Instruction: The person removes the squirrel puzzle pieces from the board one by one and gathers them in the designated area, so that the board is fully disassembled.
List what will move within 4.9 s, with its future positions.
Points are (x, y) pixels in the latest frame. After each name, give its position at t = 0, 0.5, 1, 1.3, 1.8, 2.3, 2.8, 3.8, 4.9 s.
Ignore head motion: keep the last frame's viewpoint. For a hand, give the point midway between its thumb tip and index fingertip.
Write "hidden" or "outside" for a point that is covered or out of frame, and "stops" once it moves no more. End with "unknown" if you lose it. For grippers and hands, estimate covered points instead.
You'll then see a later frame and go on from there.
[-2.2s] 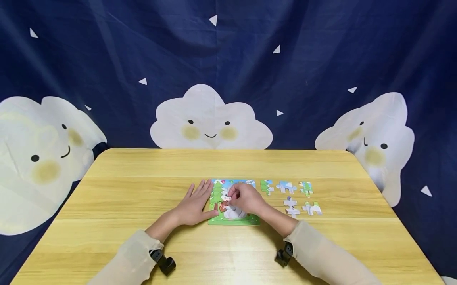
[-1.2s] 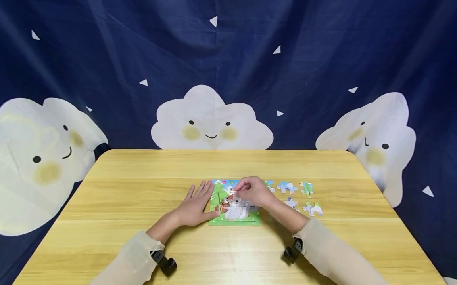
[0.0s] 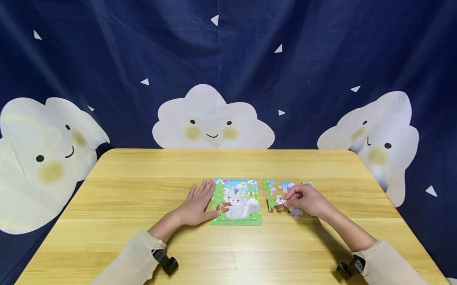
corner puzzle piece with grass and tail base: (252, 215) (252, 215) (252, 215) (252, 215) (252, 215) (252, 214) (252, 213) (254, 211) (276, 213)
left hand: (216, 198) (216, 198) (216, 198) (218, 195) (232, 194) unknown
right hand: (284, 204) (282, 208) (276, 205) (265, 203) (250, 204) (249, 207) (249, 208) (249, 208) (273, 206)

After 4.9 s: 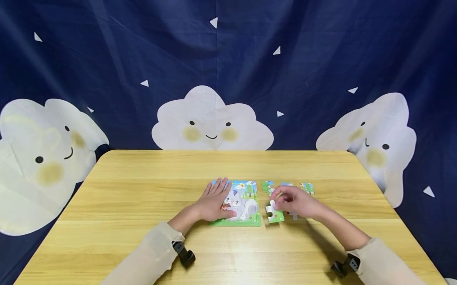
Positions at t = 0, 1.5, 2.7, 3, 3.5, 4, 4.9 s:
corner puzzle piece with grass and tail base: (275, 214) (323, 232) stops
puzzle piece with gray squirrel body: (236, 218) (236, 218) (236, 218) (236, 218) (236, 215) (237, 214) (264, 213)
left hand: (232, 198) (232, 197) (226, 197) (219, 197) unknown
right hand: (272, 206) (323, 221) (260, 210) (246, 213) (244, 216) (244, 216) (273, 215)

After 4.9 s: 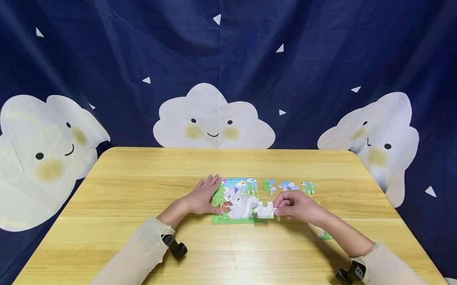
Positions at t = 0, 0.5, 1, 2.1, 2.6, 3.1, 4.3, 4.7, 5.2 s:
puzzle piece with gray squirrel body: (266, 211) (295, 224) (300, 228) stops
corner puzzle piece with tree trunk and acorn: (221, 214) (221, 214) (221, 214) (221, 214) (221, 214) (221, 212) (223, 210) (243, 207) (271, 218)
right hand: (274, 213) (305, 225) (311, 230) (263, 213) (239, 212) (224, 209) (225, 208) (245, 205) (275, 217)

